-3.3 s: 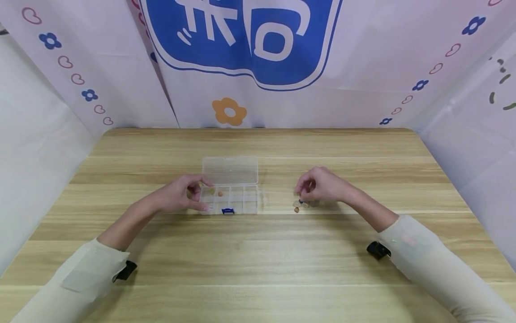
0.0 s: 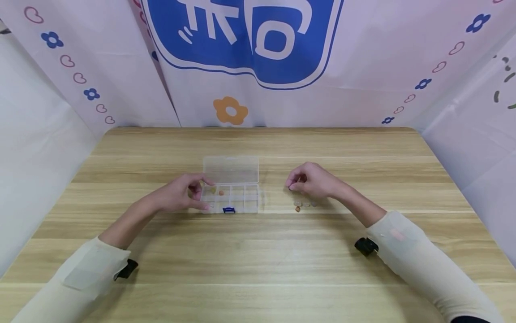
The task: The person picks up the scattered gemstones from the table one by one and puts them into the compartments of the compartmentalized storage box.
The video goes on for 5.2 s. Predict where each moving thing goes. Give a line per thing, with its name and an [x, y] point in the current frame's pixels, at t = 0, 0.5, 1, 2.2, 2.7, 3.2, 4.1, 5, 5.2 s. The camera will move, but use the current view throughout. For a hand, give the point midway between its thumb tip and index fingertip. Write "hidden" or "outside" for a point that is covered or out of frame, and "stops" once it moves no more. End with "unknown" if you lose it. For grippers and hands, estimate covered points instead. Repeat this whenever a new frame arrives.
blue gemstone: [289, 188] [283, 187] [277, 186] [248, 189] [239, 192] [230, 197] [222, 198] [221, 203] [221, 203]
right hand: [282, 189] [278, 187] [271, 186] [243, 190] [232, 193] [224, 195] [216, 197] [247, 189] [256, 187]

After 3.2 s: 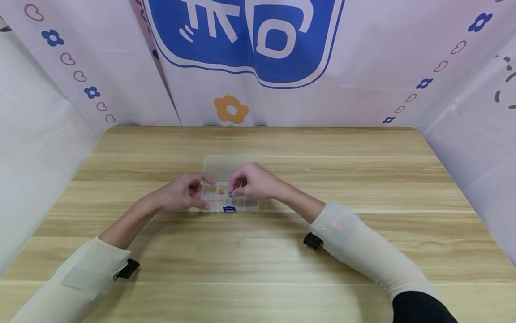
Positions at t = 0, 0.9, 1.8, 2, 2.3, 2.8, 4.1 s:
blue gemstone: [231, 196] [222, 197] [221, 202] stops
right hand: [225, 194] [216, 196] [247, 189] [256, 186] [270, 182] [285, 187] [289, 202]

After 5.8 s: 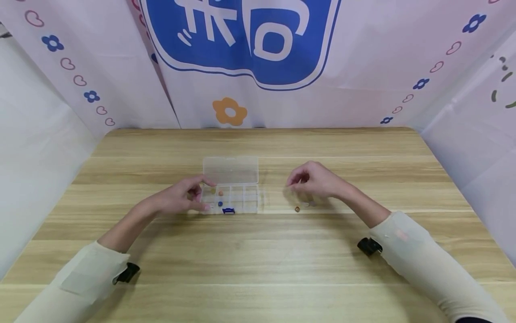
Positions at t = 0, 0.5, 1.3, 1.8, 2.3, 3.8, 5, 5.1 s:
clear pale gemstone: [287, 188] [285, 188] [275, 186] [268, 185] [260, 185] [242, 185] [237, 193] [237, 193]
right hand: [283, 188] [279, 188] [269, 186] [262, 184] [254, 184] [234, 185] [273, 195] [275, 196]

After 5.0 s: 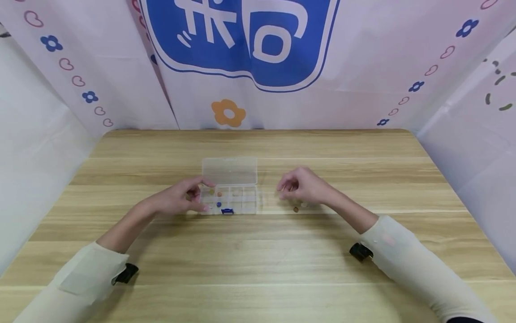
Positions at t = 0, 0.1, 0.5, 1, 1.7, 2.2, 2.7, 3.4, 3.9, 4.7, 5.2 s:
amber gemstone: [296, 209] [296, 209] [296, 209] [295, 209] [293, 207] [290, 204] [288, 202] [286, 199] [282, 196] [273, 191] [265, 190]
right hand: [272, 195] [274, 197] [282, 201] [285, 207] [285, 208] [283, 204] [282, 202] [280, 199] [276, 196] [267, 190] [259, 190]

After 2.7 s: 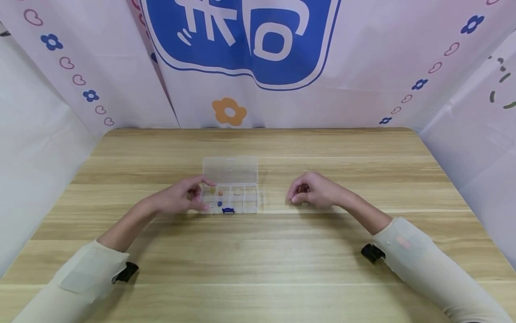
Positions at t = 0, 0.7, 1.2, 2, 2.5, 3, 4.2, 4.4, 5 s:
amber gemstone: [289, 201] [287, 198] [283, 195] [274, 190] [266, 190] [260, 189] [238, 194] [234, 203] [234, 203]
right hand: [284, 201] [281, 198] [277, 195] [268, 190] [260, 189] [254, 189] [233, 194] [233, 193] [249, 191]

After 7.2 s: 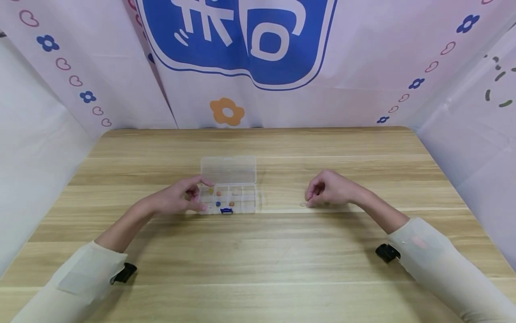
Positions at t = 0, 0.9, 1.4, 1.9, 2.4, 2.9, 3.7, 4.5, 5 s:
pale pink gemstone: [308, 200] [302, 192] [294, 189] [285, 187] [274, 184] [263, 183] [250, 184] [246, 196] [246, 196]
right hand: [301, 203] [296, 191] [288, 188] [279, 187] [267, 184] [257, 183] [244, 183] [272, 190] [287, 197]

